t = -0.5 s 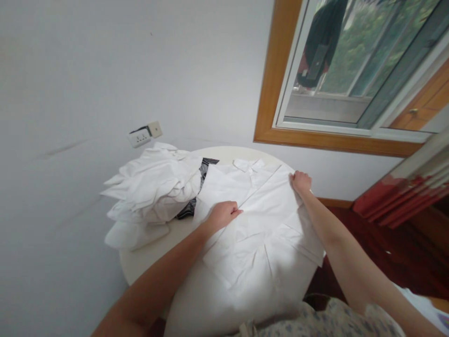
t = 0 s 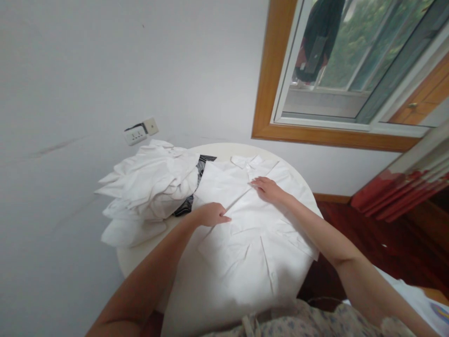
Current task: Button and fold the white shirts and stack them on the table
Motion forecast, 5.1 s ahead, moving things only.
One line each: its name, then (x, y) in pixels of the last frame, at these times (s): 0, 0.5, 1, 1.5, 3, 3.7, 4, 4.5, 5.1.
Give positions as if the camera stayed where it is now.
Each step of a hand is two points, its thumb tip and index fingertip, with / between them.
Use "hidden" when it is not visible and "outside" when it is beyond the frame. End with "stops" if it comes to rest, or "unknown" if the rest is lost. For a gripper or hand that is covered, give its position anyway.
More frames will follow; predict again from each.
left hand: (230, 219)/(216, 221) (214, 218)/(210, 215) (242, 216)/(248, 203) (247, 225)/(250, 210) (248, 224)/(249, 209) (247, 203)/(246, 194) (237, 176)/(235, 170) (238, 171)/(236, 167) (235, 169)/(233, 166)
right hand: (258, 188)/(251, 183) (249, 188)/(247, 185) (240, 210)/(234, 200) (269, 178)/(269, 172) (277, 171)/(281, 167) (285, 191)/(286, 183) stops

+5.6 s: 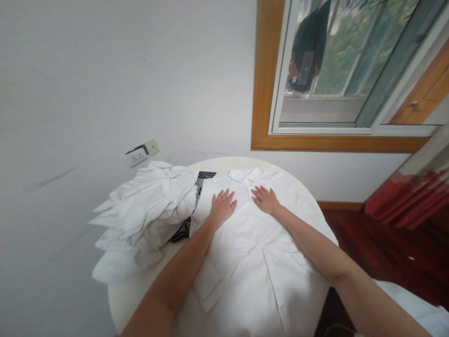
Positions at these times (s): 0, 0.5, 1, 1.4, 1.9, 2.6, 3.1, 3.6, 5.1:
white collared shirt: (254, 247) (255, 248) (254, 247) (254, 247) (255, 247) (256, 246) (254, 246) (254, 246) (255, 260)
left hand: (236, 201)/(235, 192) (228, 199)/(227, 191) (228, 200)/(228, 194) (227, 200)/(229, 194) (227, 200)/(229, 194) (227, 201)/(229, 195) (222, 190)/(221, 182) (217, 179)/(217, 177) (209, 229)/(219, 219)
right hand: (253, 198)/(252, 191) (264, 191)/(265, 185) (295, 189)/(301, 191) (297, 188)/(299, 190) (291, 184)/(296, 186) (280, 180)/(277, 176) (276, 176)/(274, 171) (274, 170)/(272, 168) (314, 212)/(301, 208)

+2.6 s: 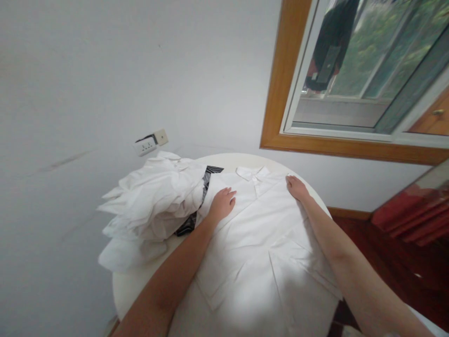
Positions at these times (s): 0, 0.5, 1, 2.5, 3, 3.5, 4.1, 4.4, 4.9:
white collared shirt: (260, 247) (257, 247) (257, 246) (260, 262) (262, 266) (263, 270) (255, 263) (255, 250) (254, 237)
left hand: (233, 198)/(236, 192) (229, 187)/(229, 179) (224, 175)/(224, 172) (215, 226)/(226, 216) (212, 234)/(222, 225) (219, 248)/(221, 244) (240, 212)/(240, 200) (243, 202)/(242, 192) (235, 194)/(233, 185)
right hand: (289, 182)/(287, 177) (285, 177)/(283, 171) (284, 170)/(282, 169) (326, 219)/(311, 214) (323, 228)/(304, 218) (318, 237)/(300, 226) (283, 208)/(284, 197) (284, 196)/(288, 188) (279, 185)/(286, 179)

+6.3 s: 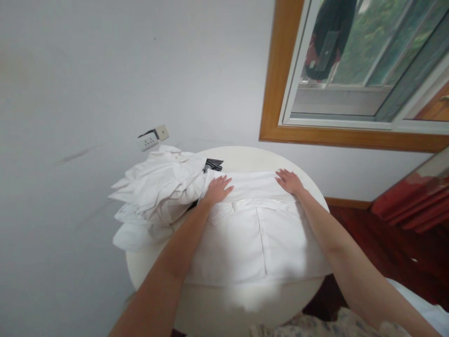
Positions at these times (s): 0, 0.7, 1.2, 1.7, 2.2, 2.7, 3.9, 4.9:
white collared shirt: (254, 222) (253, 223) (260, 226) (261, 222) (262, 216) (259, 190) (254, 192) (251, 191)
left hand: (232, 187)/(231, 180) (253, 202)/(252, 191) (246, 249)/(251, 232) (238, 267)/(247, 258) (192, 239)/(202, 230) (209, 172)/(208, 171) (250, 193)/(246, 184) (226, 189)/(222, 182)
right hand: (276, 179)/(276, 173) (257, 199)/(258, 189) (278, 251)/(265, 233) (287, 267)/(271, 247) (340, 250)/(322, 238) (310, 181)/(310, 179) (262, 190)/(263, 183) (277, 196)/(274, 186)

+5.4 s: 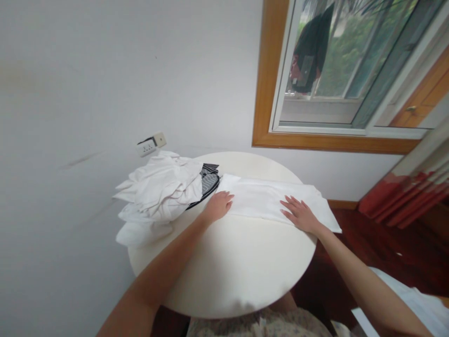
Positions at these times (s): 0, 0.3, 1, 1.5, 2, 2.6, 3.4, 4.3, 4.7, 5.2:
white collared shirt: (274, 200) (282, 192) (282, 173) stops
white collared shirt: (166, 182) (166, 182) (166, 182) (166, 182) (167, 186) (184, 175) (239, 206) (238, 204) (247, 213) (245, 223)
left hand: (230, 202)/(235, 195) (226, 204)/(227, 186) (225, 204)/(228, 189) (224, 202)/(229, 188) (182, 182)/(171, 176) (186, 158)/(184, 157) (239, 187)/(237, 187) (219, 187)/(222, 190) (232, 195)/(231, 191) (231, 210)/(236, 208)
right hand: (284, 213)/(281, 203) (288, 204)/(290, 197) (276, 176)/(279, 175) (278, 177)/(277, 176) (263, 190)/(259, 189) (261, 191)/(258, 191) (267, 186)/(261, 189) (272, 190)/(264, 184) (296, 208)/(286, 210) (287, 203)/(280, 201)

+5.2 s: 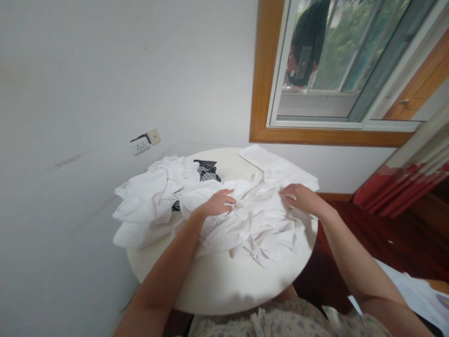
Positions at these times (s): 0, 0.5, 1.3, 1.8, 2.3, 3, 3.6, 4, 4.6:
white collared shirt: (246, 219) (238, 226) (228, 222) (223, 227) (238, 241) (239, 247) stops
left hand: (231, 207)/(235, 205) (230, 187)/(230, 186) unknown
right hand: (287, 198)/(279, 196) (268, 221)/(257, 218) (263, 192)/(254, 188) (247, 231)/(240, 215) (257, 196)/(256, 196) (255, 211)/(250, 197) unknown

